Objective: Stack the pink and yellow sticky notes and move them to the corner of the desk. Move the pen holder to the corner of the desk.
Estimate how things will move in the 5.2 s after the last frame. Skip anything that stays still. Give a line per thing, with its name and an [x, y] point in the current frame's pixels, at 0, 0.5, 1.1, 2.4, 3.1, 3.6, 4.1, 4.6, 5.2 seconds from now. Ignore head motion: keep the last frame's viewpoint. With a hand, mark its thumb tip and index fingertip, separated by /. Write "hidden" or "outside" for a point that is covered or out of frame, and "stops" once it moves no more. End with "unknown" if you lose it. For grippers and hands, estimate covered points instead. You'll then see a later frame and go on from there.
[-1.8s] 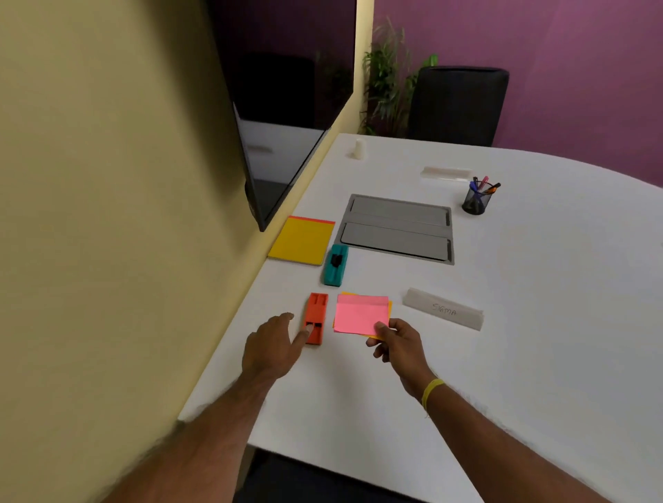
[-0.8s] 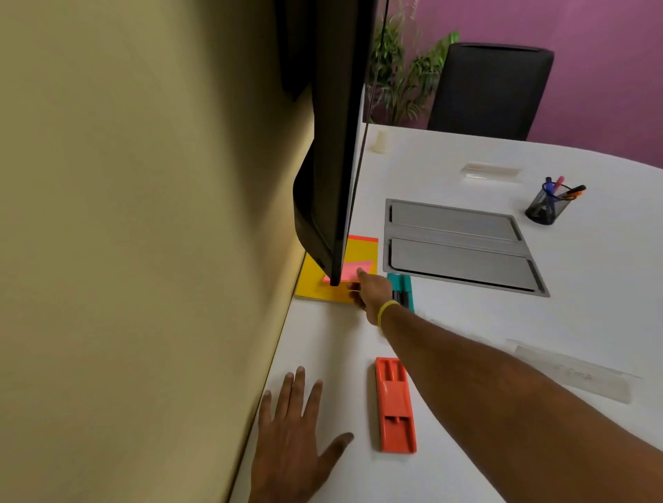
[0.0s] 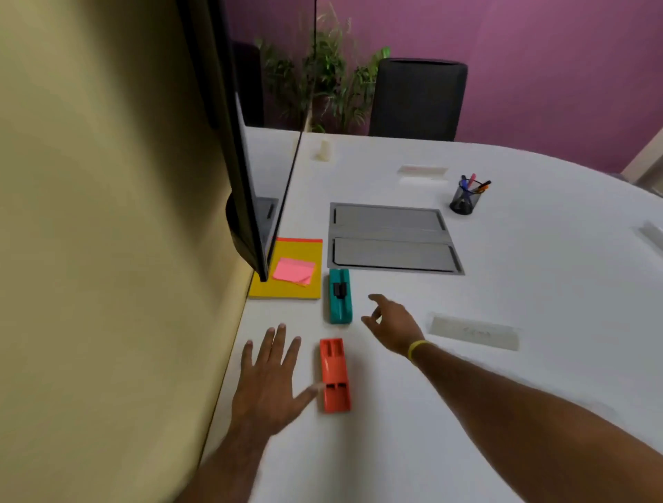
black mesh pen holder with pens: [466, 199] [466, 199] [466, 199] [466, 199] [466, 199] [466, 199] [488, 205] [590, 251] outside
left hand: [325, 379]/[296, 342] [542, 415]/[483, 329] outside [622, 291]/[565, 263] [510, 245]/[475, 228] [482, 234]/[454, 214] [490, 235]/[460, 214] [561, 275]/[513, 249] outside
right hand: [368, 321]/[375, 300] [572, 441]/[579, 381] outside [633, 301]/[620, 264] [501, 227]/[506, 207] [465, 205]/[478, 192] [479, 212]/[489, 201] [573, 267]/[581, 248] outside

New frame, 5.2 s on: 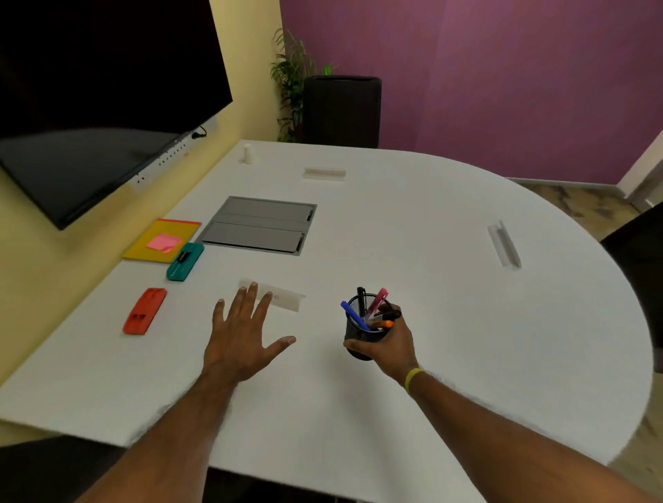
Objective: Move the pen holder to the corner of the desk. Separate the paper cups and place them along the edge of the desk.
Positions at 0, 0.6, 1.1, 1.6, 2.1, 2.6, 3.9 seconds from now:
black mesh pen holder with pens: [367, 328] [198, 421] outside [1, 319] [48, 260] [64, 256] outside
left hand: [291, 335]/[263, 292] [80, 425]/[66, 341] outside outside [46, 309]/[64, 283] [75, 321]/[82, 307] [197, 437]/[247, 345]
right hand: [345, 350]/[371, 316] [192, 419]/[242, 361] [55, 404]/[121, 352] [44, 329]/[101, 301] [85, 283]/[118, 267] [101, 279]/[137, 261] [298, 479]/[377, 441]

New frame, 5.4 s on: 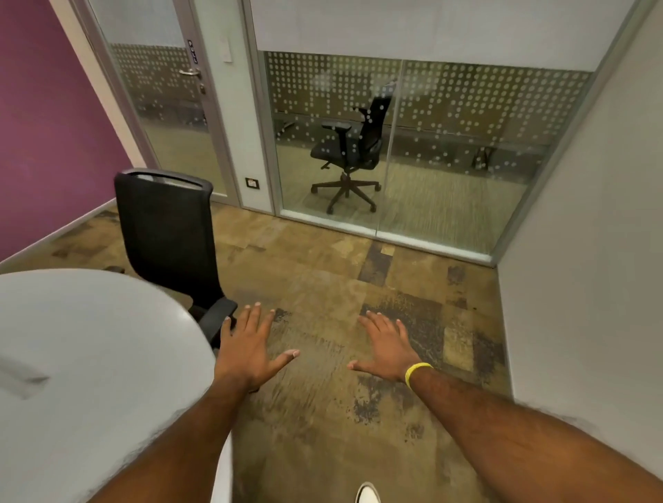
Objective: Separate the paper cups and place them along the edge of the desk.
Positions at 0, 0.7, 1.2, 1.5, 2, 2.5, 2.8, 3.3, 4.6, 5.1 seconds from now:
left hand: [299, 339]/[272, 301] [289, 211]/[269, 198] [255, 155]/[238, 145] [222, 139]/[202, 134] [140, 141]/[116, 142] [30, 149]/outside outside outside unknown
right hand: [348, 358]/[360, 309] [313, 208]/[319, 194] [270, 163]/[273, 150] [241, 145]/[238, 134] [162, 143]/[154, 134] [58, 148]/[43, 141] outside outside unknown

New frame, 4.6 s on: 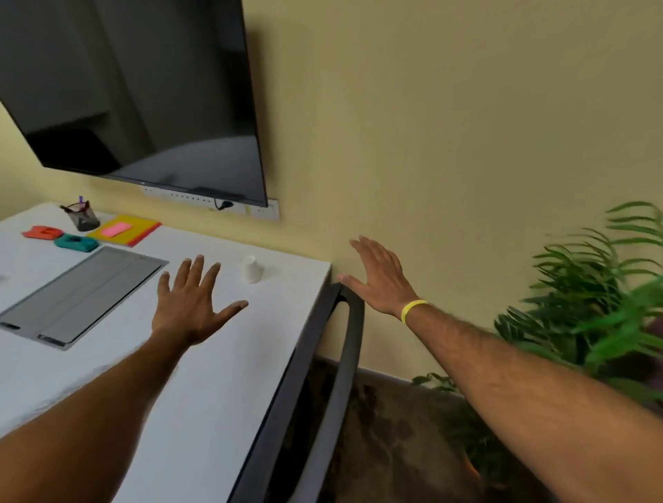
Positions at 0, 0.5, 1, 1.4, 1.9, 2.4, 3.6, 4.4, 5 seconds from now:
white paper cup: [252, 269] [252, 269] [252, 269] [246, 267] [228, 269] [132, 353] outside [58, 456] [70, 444]
left hand: [241, 299]/[213, 262] [212, 304]/[178, 288] [231, 302]/[193, 299] [232, 302]/[194, 304] [226, 278]/[183, 286] [131, 367]/[88, 371] outside outside outside
right hand: [337, 271]/[350, 238] [277, 270]/[279, 238] [253, 275]/[249, 247] [247, 271]/[239, 262] [224, 259]/[223, 261] [123, 340]/[121, 345] outside [29, 489]/[64, 438] outside

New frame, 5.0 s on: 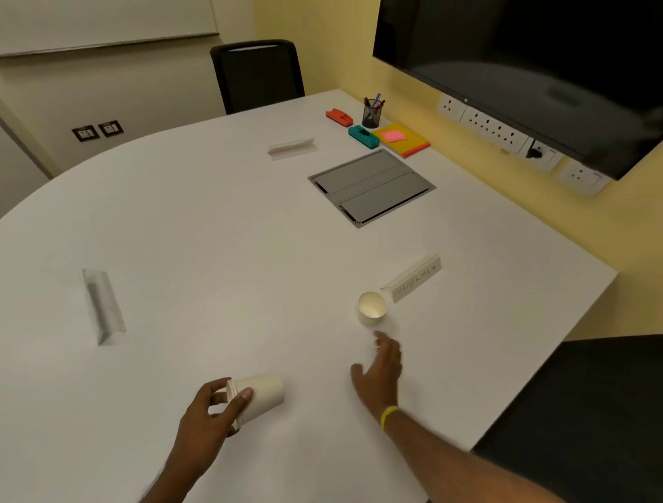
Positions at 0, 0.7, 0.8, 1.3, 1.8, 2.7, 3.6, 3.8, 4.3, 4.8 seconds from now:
white paper cup: [259, 397] outside outside [96, 409] [116, 371] stops
left hand: [248, 395]/[234, 383] outside outside outside outside outside outside outside outside outside
right hand: [346, 376]/[362, 339] outside outside [62, 443]/[102, 394] [85, 407]/[141, 359] outside outside outside outside outside

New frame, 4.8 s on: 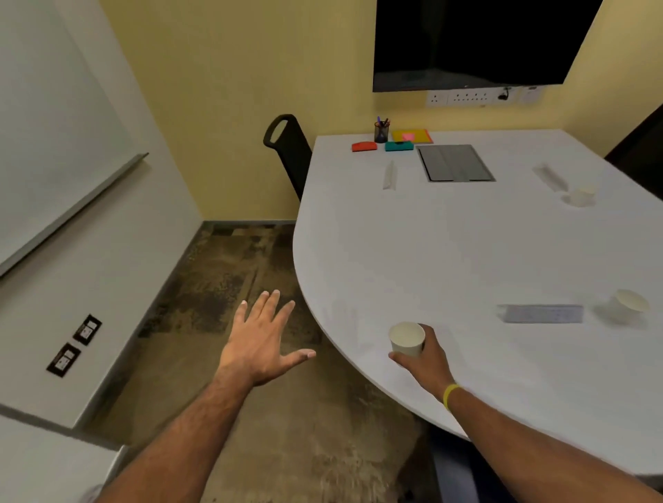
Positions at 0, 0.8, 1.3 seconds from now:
white paper cup: [407, 340] [341, 244] [360, 198]
left hand: [312, 343]/[289, 292] [282, 211]/[286, 190] [312, 173]/[318, 158]
right hand: [387, 354]/[409, 326] [325, 246]/[348, 239] [347, 202]/[365, 197]

